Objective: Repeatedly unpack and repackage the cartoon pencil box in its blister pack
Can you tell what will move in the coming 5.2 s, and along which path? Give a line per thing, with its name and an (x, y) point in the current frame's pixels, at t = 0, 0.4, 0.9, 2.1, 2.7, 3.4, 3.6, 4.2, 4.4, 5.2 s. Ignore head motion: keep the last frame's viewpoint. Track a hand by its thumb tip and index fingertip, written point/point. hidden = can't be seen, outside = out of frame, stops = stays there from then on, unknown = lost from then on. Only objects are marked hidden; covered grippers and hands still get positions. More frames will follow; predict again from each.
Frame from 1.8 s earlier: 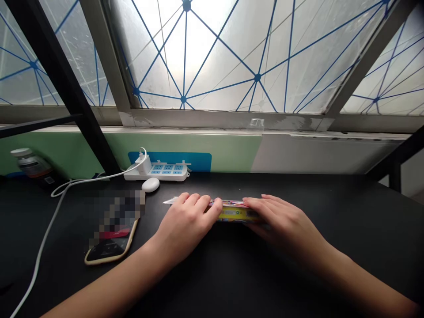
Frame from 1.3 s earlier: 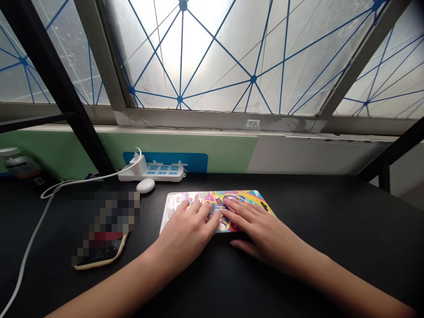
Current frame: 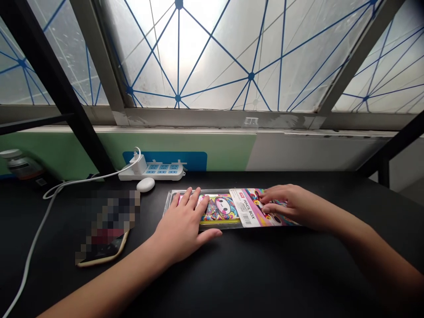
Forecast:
colorful cartoon backing card: (278, 208) (285, 206) (294, 212) (226, 233) (219, 237) stops
clear plastic blister tray: (215, 210) (209, 205) (203, 198) (213, 196) (218, 193) (214, 197) (213, 200) (215, 191) stops
green cartoon pencil box: (212, 208) (212, 208) (212, 208) (212, 208) (213, 191) (212, 197) (211, 199) (211, 195) (219, 191) (220, 238)
left hand: (220, 231)/(208, 199) (209, 216)/(199, 194) (200, 202)/(195, 188) (201, 205)/(204, 198) (202, 207)/(207, 198) (201, 204)/(202, 190) (196, 197)/(197, 185) (194, 195)/(194, 177) (198, 197)/(201, 182) (182, 258)/(193, 238)
right hand: (257, 209)/(250, 198) (248, 222)/(229, 196) (270, 203)/(241, 184) (175, 273)/(174, 249) (208, 211)/(210, 211) (231, 208)/(228, 189) (231, 209)/(229, 188) (236, 200)/(232, 184) (248, 196)/(243, 184) (258, 266)/(251, 231)

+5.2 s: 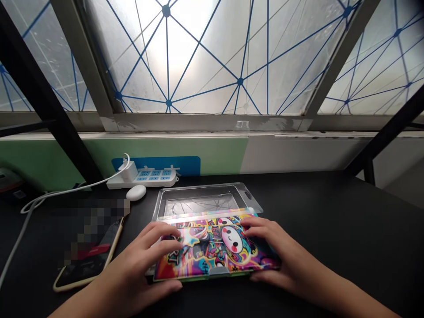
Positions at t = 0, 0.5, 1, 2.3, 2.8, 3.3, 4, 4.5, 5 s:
green cartoon pencil box: (213, 249) (213, 245) (227, 251) (227, 251) (227, 250) (209, 249) (220, 262) (218, 258) (214, 256)
left hand: (173, 274)/(184, 250) (171, 276)/(178, 225) (182, 290)/(164, 217) (173, 256)/(171, 209) (177, 262)/(168, 208) (179, 309)/(181, 222) (169, 277)/(178, 239) (177, 274)/(179, 226) (172, 292)/(175, 221)
right hand: (255, 276)/(245, 238) (257, 260)/(246, 227) (259, 205)/(259, 199) (260, 289)/(248, 208) (257, 275)/(252, 202) (253, 259)/(237, 238) (259, 268)/(246, 242) (240, 223)/(241, 227) (207, 239)/(216, 235)

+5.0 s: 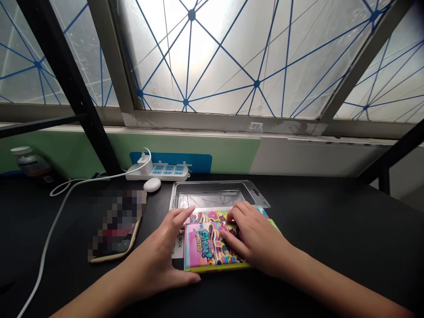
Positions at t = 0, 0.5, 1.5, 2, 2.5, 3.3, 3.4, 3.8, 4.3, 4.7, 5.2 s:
colorful cartoon backing card: (217, 217) (217, 217) (217, 217) (217, 217) (217, 217) (217, 217) (217, 217) (217, 217) (217, 217) (217, 217) (229, 226)
green cartoon pencil box: (229, 245) (233, 247) (238, 247) (244, 249) (243, 248) (247, 233) (245, 233) (248, 226) (229, 177) (224, 186) (221, 192)
left hand: (190, 272)/(195, 210) (191, 268)/(190, 206) (190, 264)/(186, 202) (192, 259)/(193, 210) (189, 269)/(198, 224) (180, 262)/(185, 201) (192, 263)/(186, 202) (209, 248)/(204, 195) (212, 194)/(204, 170) (210, 201)/(202, 184) (213, 202)/(207, 187)
right hand: (221, 230)/(229, 227) (221, 224)/(231, 225) (221, 222)/(227, 223) (235, 229)/(235, 228) outside/(257, 216) (274, 257)/(257, 210) (274, 257)/(257, 211) (273, 232)/(265, 211) (244, 187)/(242, 176) (238, 197)/(235, 189) (229, 241)/(229, 235)

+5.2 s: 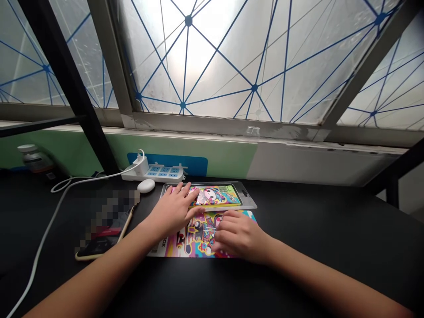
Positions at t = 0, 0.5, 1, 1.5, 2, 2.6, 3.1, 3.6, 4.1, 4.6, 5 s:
colorful cartoon backing card: (207, 234) (205, 245) (212, 256) (217, 273) (278, 233) (286, 224) (287, 224) (276, 229) (274, 233) (221, 222) (230, 221)
clear plastic blister tray: (207, 197) (206, 201) (199, 200) (197, 200) (198, 204) (198, 205) (198, 205) (212, 199) (189, 207) (200, 199) (207, 193)
green cartoon pencil box: (207, 195) (207, 195) (207, 195) (207, 195) (207, 195) (207, 195) (207, 195) (211, 211) (209, 216) (214, 206) (217, 200)
left hand: (202, 207)/(198, 191) (201, 203)/(197, 193) (200, 203)/(197, 193) (201, 195)/(197, 196) (197, 206)/(196, 202) (194, 217)/(198, 201) (193, 217)/(198, 201) (199, 213)/(202, 190) (191, 202)/(193, 189) (190, 204)/(193, 190) (190, 205)/(189, 190)
right hand: (212, 248)/(214, 242) (208, 285)/(197, 245) (201, 255)/(204, 230) (211, 233)/(221, 231) (254, 207)/(261, 208) (251, 206)/(263, 213) (251, 205)/(259, 208) (239, 207)/(246, 211) (255, 222)/(248, 204) (192, 208)/(197, 200) (248, 215)/(248, 205)

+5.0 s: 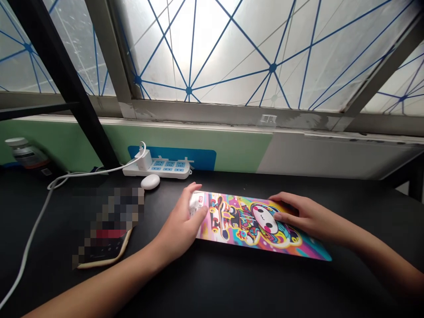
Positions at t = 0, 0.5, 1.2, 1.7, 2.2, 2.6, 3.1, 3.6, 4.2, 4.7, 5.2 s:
colorful cartoon backing card: (255, 223) (243, 212) (233, 236) (234, 234) (234, 190) (237, 206) (228, 216) (263, 217) (291, 220) (311, 213) (268, 263)
clear plastic blister tray: (250, 199) (254, 188) (234, 216) (239, 214) (241, 215) (251, 223) (229, 220) (212, 217) (232, 218) (227, 210) (219, 201)
green cartoon pencil box: (243, 199) (246, 189) (233, 213) (234, 211) (238, 215) (247, 218) (234, 211) (222, 204) stops
left hand: (204, 204)/(200, 186) (187, 185)/(190, 175) (213, 229)/(217, 211) (207, 227)/(213, 196) (216, 225)/(222, 192) (210, 216)/(214, 207) (221, 240)/(218, 209) (221, 239)/(210, 200) (222, 240)/(211, 199) (205, 211)/(198, 193) (198, 201)/(193, 185)
right hand: (269, 213)/(265, 201) (274, 212)/(285, 202) (274, 233)/(267, 232) (263, 230)/(257, 203) (265, 230)/(268, 188) (268, 222)/(264, 212) (251, 243)/(237, 210) (284, 231)/(272, 215) (270, 242)/(254, 208) (287, 216)/(258, 201) (239, 295)/(212, 264)

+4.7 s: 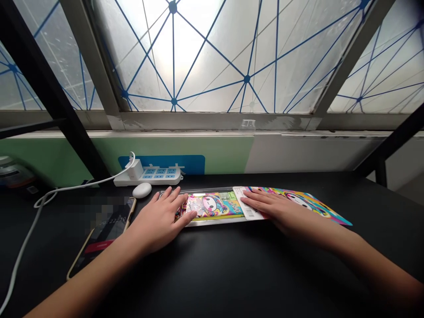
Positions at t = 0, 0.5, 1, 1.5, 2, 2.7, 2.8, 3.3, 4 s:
colorful cartoon backing card: (290, 206) (253, 255) (223, 241) (221, 241) (218, 246) stops
clear plastic blister tray: (207, 208) (201, 199) (210, 200) (210, 199) (204, 201) (207, 209) stops
green cartoon pencil box: (205, 206) (205, 206) (205, 206) (205, 206) (201, 200) (200, 201) (199, 202) (213, 303) (233, 300)
left hand: (194, 213)/(189, 196) (188, 204)/(184, 189) (193, 207)/(187, 191) (198, 206)/(192, 189) (197, 206)/(193, 192) (191, 197)/(185, 179) (187, 195)/(181, 175) (182, 273)/(196, 265) (176, 295)/(170, 240)
right hand: (270, 211)/(243, 199) (225, 285)/(201, 260) (181, 282)/(174, 252) (180, 281)/(174, 253) (214, 203)/(214, 190) (217, 209)/(218, 188) (219, 205)/(219, 188) (267, 271)/(244, 257) (269, 283)/(250, 236)

